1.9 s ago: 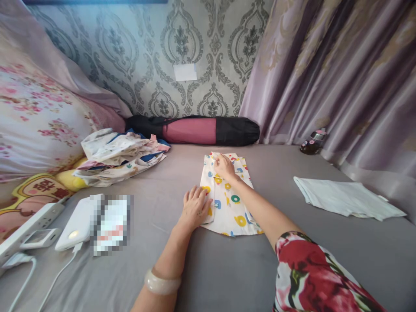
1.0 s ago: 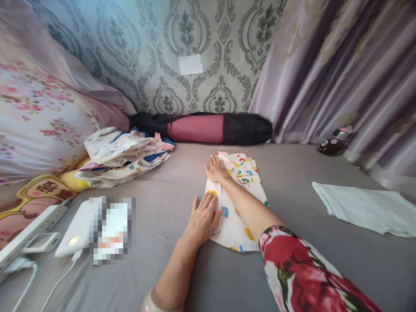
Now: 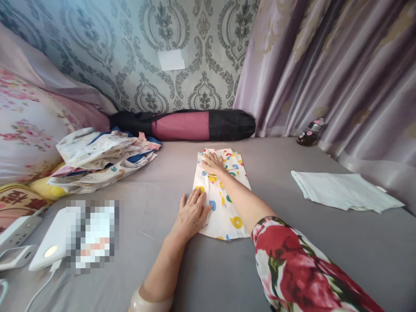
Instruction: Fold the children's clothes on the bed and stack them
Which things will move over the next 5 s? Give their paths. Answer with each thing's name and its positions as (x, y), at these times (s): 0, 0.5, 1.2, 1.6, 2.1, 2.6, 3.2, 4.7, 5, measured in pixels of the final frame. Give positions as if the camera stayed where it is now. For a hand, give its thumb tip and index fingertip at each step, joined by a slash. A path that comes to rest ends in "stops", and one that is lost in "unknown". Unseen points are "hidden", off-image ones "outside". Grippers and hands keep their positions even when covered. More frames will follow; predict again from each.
white children's shirt with colorful letter print: (222, 192) (223, 191) (223, 191) (225, 193) (227, 189) (226, 189) (222, 180) stops
left hand: (208, 206)/(207, 194) (211, 209)/(208, 195) (193, 200)/(188, 194) (208, 208)/(201, 200) (209, 212)/(208, 207) (205, 221)/(204, 203) (200, 204)/(194, 210) (211, 211)/(211, 197) (207, 206)/(205, 194)
right hand: (203, 159)/(204, 154) (219, 169)/(221, 161) (254, 183)/(252, 181) (254, 208)/(255, 210) (261, 221)/(259, 213) (261, 224)/(244, 211) (254, 207)/(254, 211) (221, 216)/(210, 201) (229, 200)/(220, 188)

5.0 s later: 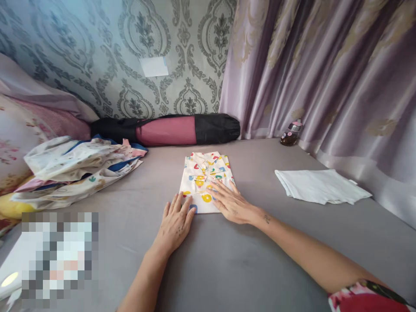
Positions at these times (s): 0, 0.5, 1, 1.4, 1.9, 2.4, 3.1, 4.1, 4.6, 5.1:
white children's shirt with colorful letter print: (208, 181) (208, 181) (208, 181) (208, 181) (208, 181) (208, 181) (208, 181) (208, 180) (211, 217) (209, 194)
left hand: (193, 210)/(191, 198) (184, 209)/(188, 198) (179, 206)/(177, 195) (169, 204)/(167, 195) (168, 204)/(168, 194) (184, 206)/(186, 195) (199, 211)/(202, 207) (173, 207)/(191, 194) (166, 254)/(189, 242) (179, 195)/(180, 198)
right hand: (214, 203)/(205, 191) (220, 202)/(213, 191) (196, 204)/(190, 192) (194, 199)/(187, 193) (174, 207)/(171, 195) (213, 195)/(208, 182) (212, 205)/(209, 188) (240, 200)/(223, 192) (262, 244)/(235, 235) unknown

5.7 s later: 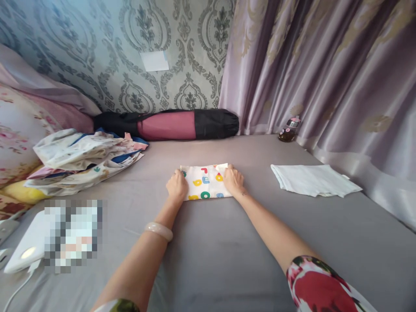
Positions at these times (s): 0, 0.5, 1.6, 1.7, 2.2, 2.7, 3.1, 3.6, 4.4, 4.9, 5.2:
left hand: (182, 174)/(181, 176) (181, 173)/(180, 175) (194, 190)/(190, 181) (195, 191)/(190, 181) (198, 193)/(190, 182) (193, 191)/(186, 182) (190, 190)/(185, 182) (186, 189)/(185, 182) (170, 188)/(172, 181) (165, 186)/(168, 181) (166, 185)/(169, 180)
right hand: (228, 170)/(228, 171) (230, 170)/(229, 170) (199, 180)/(197, 171) (199, 179)/(197, 171) (206, 177)/(206, 169) (215, 174)/(218, 166) (215, 175)/(219, 167) (196, 179)/(200, 169) (183, 180)/(187, 169) (174, 179)/(178, 169) (174, 181)/(178, 170)

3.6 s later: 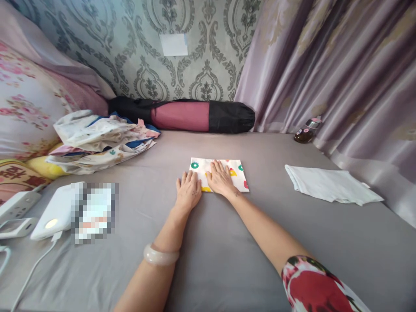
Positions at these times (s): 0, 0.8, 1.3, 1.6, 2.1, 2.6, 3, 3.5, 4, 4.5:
left hand: (198, 181)/(197, 174) (182, 178)/(184, 172) (177, 176)/(180, 171) (178, 175)/(181, 171) (197, 180)/(198, 172) (203, 187)/(200, 176) (201, 186)/(199, 176) (202, 181)/(201, 175) (210, 174)/(209, 169) (211, 173)/(211, 165)
right hand: (208, 172)/(211, 163) (195, 171)/(199, 161) (186, 170)/(190, 160) (186, 171)/(190, 162) (208, 172)/(207, 162) (216, 178)/(215, 167) unknown

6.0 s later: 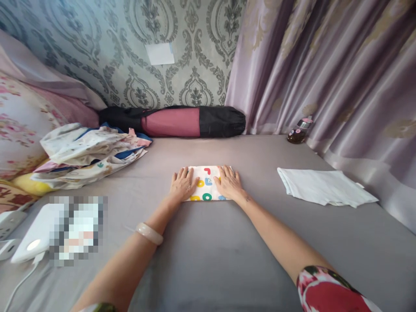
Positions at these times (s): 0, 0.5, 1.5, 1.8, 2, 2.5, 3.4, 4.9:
white children's shirt with colorful letter print: (207, 183) (208, 183) (208, 179) (209, 158) (209, 158) (211, 183) stops
left hand: (197, 177)/(193, 169) (191, 169)/(190, 167) (191, 162)/(193, 161) (189, 147)/(193, 145) (186, 158)/(193, 155) (181, 200)/(195, 196) (209, 179)/(207, 170) (206, 177)/(200, 167)
right hand: (216, 177)/(219, 167) (219, 167)/(218, 168) (226, 163)/(223, 165) (232, 150)/(226, 149) (233, 160)/(226, 159) (237, 198)/(225, 197) (212, 180)/(210, 170) (218, 177)/(218, 167)

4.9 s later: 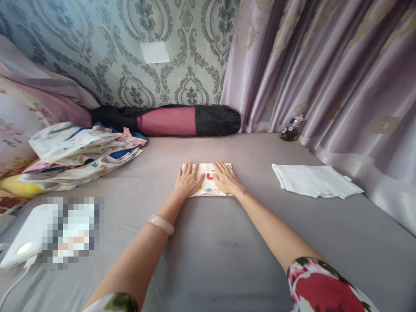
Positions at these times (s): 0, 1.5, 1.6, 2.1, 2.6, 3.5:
left hand: (203, 175)/(197, 165) (181, 173)/(187, 167) (179, 174)/(184, 166) (174, 174)/(179, 164) (174, 173)/(179, 164) (181, 168)/(186, 163)
right hand: (215, 174)/(215, 164) (209, 172)/(213, 163) (204, 172)/(207, 162) (199, 174)/(202, 164) unknown

